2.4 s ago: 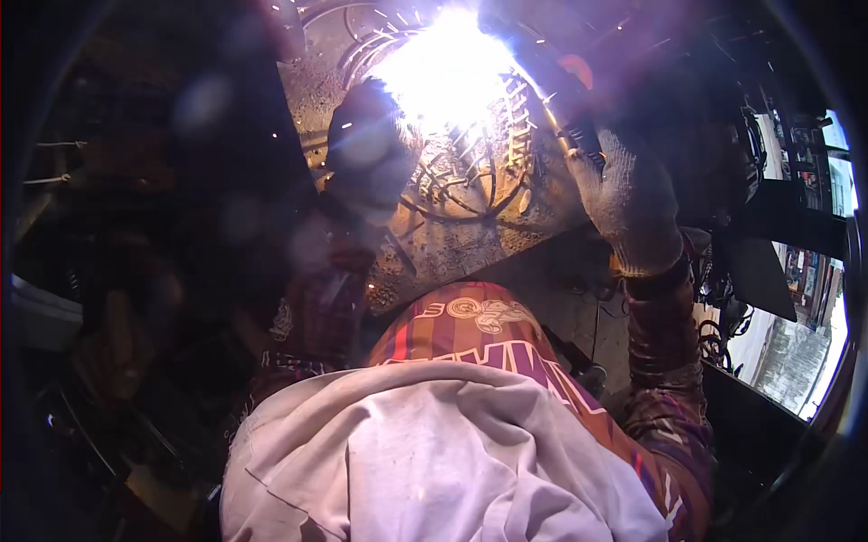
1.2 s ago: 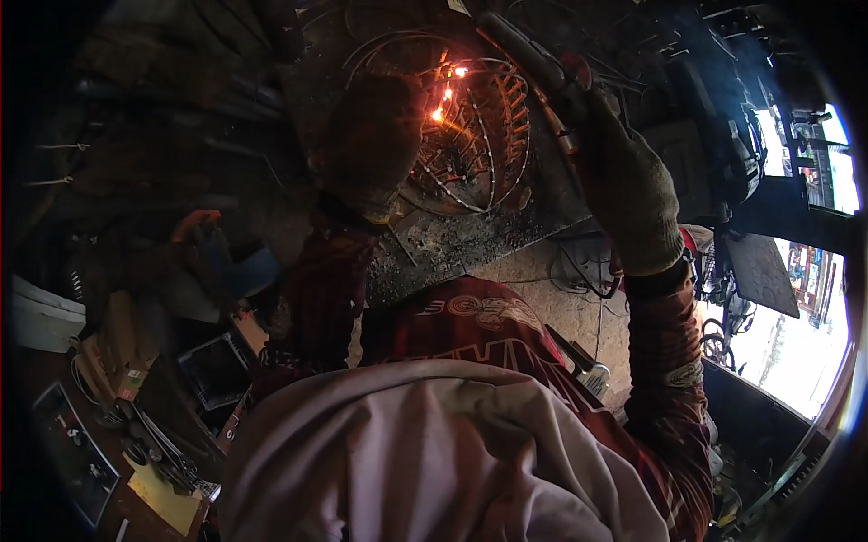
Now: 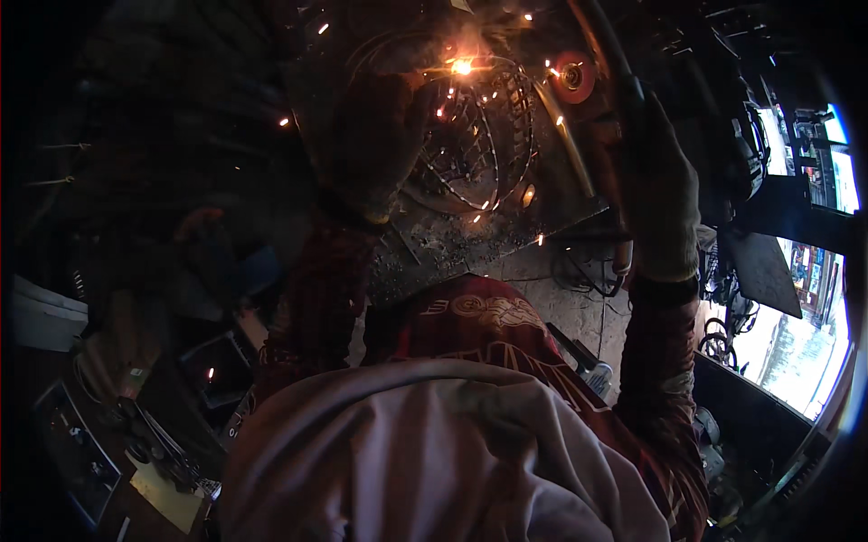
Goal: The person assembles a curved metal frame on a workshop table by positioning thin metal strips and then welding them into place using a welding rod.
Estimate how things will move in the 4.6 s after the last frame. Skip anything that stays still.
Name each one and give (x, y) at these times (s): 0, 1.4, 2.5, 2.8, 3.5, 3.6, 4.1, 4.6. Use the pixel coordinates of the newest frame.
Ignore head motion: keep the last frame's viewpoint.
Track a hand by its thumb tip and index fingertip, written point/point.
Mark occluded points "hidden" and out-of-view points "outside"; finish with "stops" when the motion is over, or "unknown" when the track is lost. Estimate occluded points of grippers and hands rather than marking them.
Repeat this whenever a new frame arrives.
welding electrode holder with cable: (613, 61) (767, 280) (738, 306) (735, 307) (762, 169) (707, 99) (578, 63) (554, 68)
left hand: (431, 93)/(416, 83) (397, 210)/(395, 191) (411, 95)/(396, 76) (406, 91)/(389, 72) (416, 93)/(407, 78) (413, 97)/(404, 82) (419, 94)/(411, 81) (419, 95)/(411, 82)
right hand: (614, 133)/(631, 89) (720, 311)/(724, 302) (720, 309)/(716, 299) (716, 310)/(712, 301) (745, 242)/(755, 216) (705, 191)/(724, 143) (618, 153)/(630, 93) (594, 155)/(599, 89)

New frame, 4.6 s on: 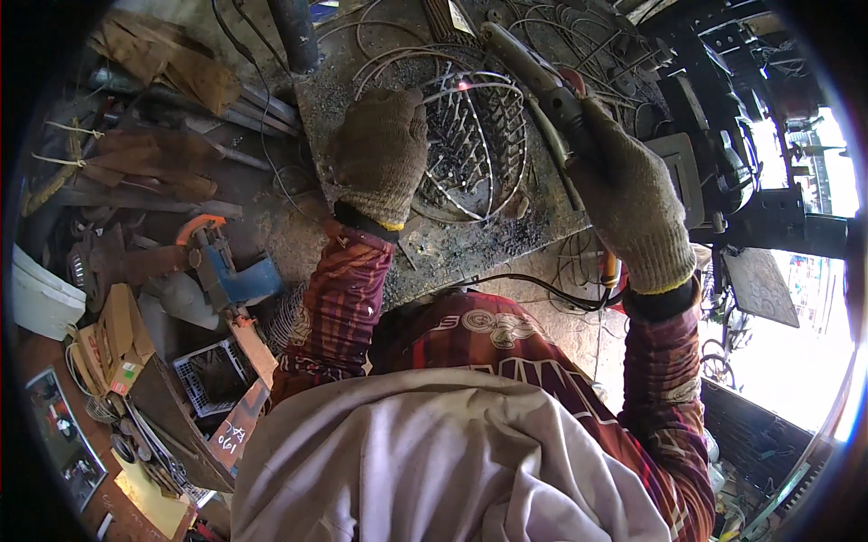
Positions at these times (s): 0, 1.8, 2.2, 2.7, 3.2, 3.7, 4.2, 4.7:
welding electrode holder with cable: (542, 81) hidden (601, 27) (529, 48) (520, 56) (517, 60) (549, 44) (524, 62)
right hand: (581, 161)/(584, 99) (707, 183)/(707, 156) (695, 108)/(685, 79) (585, 84)/(557, 51) (577, 88)/(551, 62) (586, 101)/(567, 66) (597, 81)/(586, 49) (586, 99)/(556, 68)

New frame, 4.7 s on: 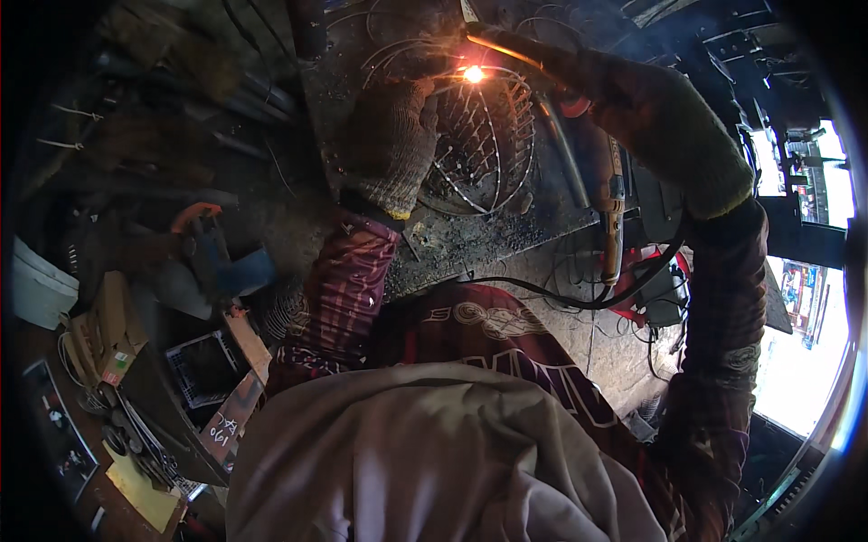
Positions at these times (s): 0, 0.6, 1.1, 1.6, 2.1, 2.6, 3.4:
welding electrode holder with cable: (537, 58) (535, 66) (605, 63) (671, 69) (747, 150) (793, 301) (753, 295)
curved metal wire frame: (476, 140) (474, 140) (475, 139) (475, 138) (472, 137) (469, 136) (456, 133)
left hand: (436, 98)/(426, 87) (419, 108)/(406, 88) (434, 100)/(409, 79) (438, 96)/(419, 83) (428, 98)/(423, 85) (420, 98)/(410, 85) (408, 96)/(400, 84)
right hand: (597, 98)/(569, 66) (595, 104)/(576, 63) (609, 103)/(596, 64) (707, 140)/(705, 105) (762, 226)/(764, 201) (763, 319)/(753, 309) (733, 309)/(724, 303)

